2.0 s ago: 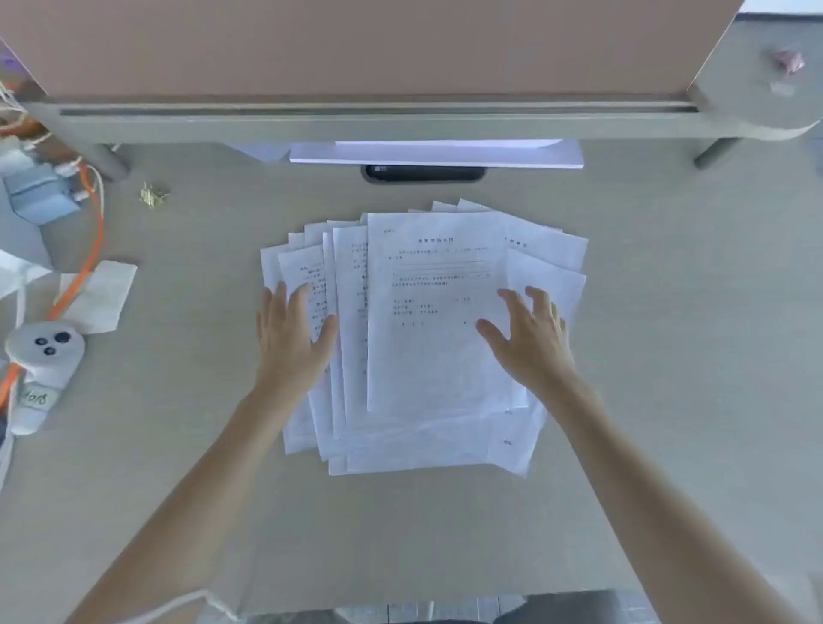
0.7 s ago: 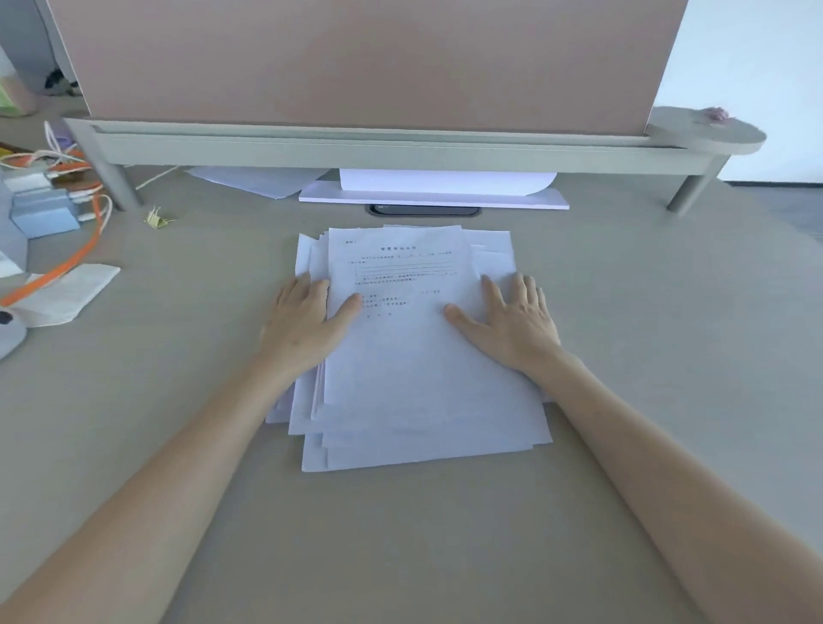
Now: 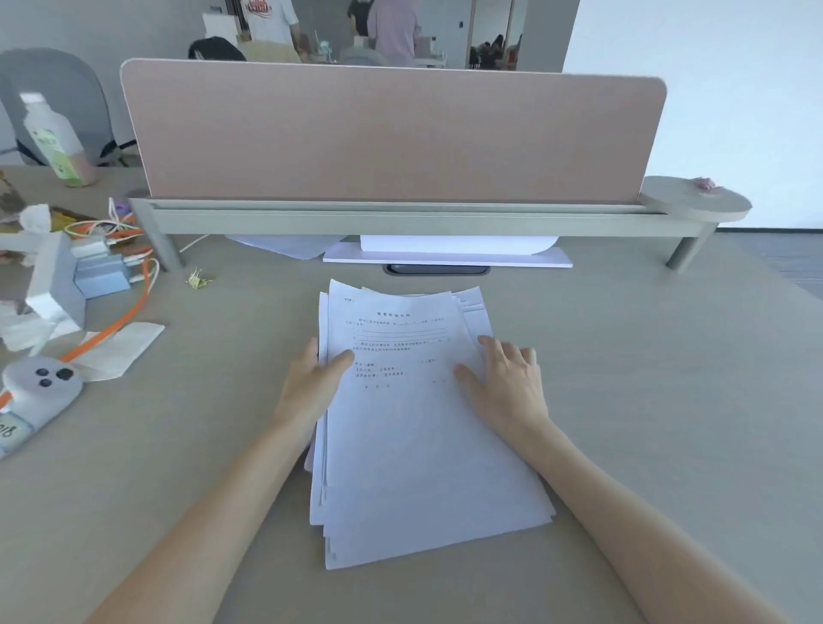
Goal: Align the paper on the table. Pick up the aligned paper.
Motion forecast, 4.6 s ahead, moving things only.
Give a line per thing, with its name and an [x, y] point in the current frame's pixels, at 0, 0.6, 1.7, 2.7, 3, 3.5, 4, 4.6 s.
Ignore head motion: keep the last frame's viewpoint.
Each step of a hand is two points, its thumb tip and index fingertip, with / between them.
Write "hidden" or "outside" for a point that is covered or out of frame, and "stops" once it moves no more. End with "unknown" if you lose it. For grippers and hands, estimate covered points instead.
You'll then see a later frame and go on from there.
stack of printed white paper: [418, 412] [422, 407] [429, 389] [419, 283] [435, 288] [444, 292] [449, 294] [432, 279]
left hand: [348, 354]/[349, 348] [370, 367]/[358, 336] [366, 353]/[370, 322] [377, 270]/[372, 249] [391, 274]/[388, 252] [396, 276]/[398, 254] [408, 297]/[407, 272] [398, 306]/[394, 290]
right hand: [462, 366]/[481, 346] [474, 364]/[486, 338] [483, 365]/[473, 326] [486, 219]/[511, 189] [512, 198]/[528, 166] [531, 201]/[572, 108] [534, 188]/[582, 122] [507, 255]/[502, 217]

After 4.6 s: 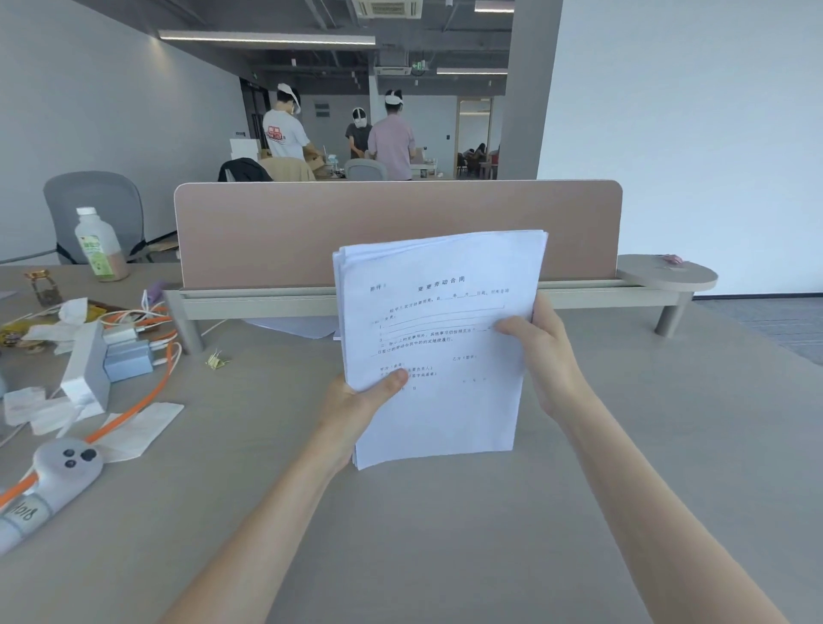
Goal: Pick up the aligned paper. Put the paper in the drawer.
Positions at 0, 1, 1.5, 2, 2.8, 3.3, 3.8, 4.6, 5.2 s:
stack of printed white paper: [437, 350] [477, 371] [656, 482] outside hidden outside outside outside outside
left hand: [407, 375]/[403, 361] [453, 432]/[451, 425] [600, 531]/[581, 505] outside outside outside outside outside outside
right hand: [502, 326]/[495, 294] [556, 437]/[545, 413] [774, 602]/[756, 565] unknown

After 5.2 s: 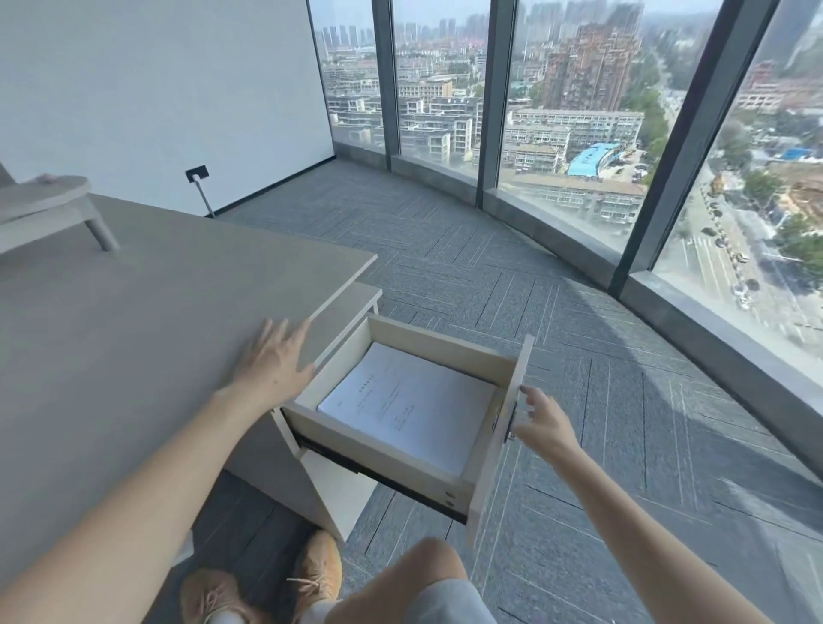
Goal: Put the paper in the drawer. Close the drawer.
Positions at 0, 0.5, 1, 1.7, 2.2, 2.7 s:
light gray wooden drawer: [409, 412] [396, 410] [365, 396] [347, 385] [343, 380] [349, 373]
left hand: [312, 363]/[302, 318] [260, 374]/[281, 319] stops
right hand: [515, 433]/[519, 392] [478, 432]/[491, 390] [416, 408]/[432, 369] [343, 383]/[372, 346] [322, 373]/[343, 341] [319, 373]/[347, 341]

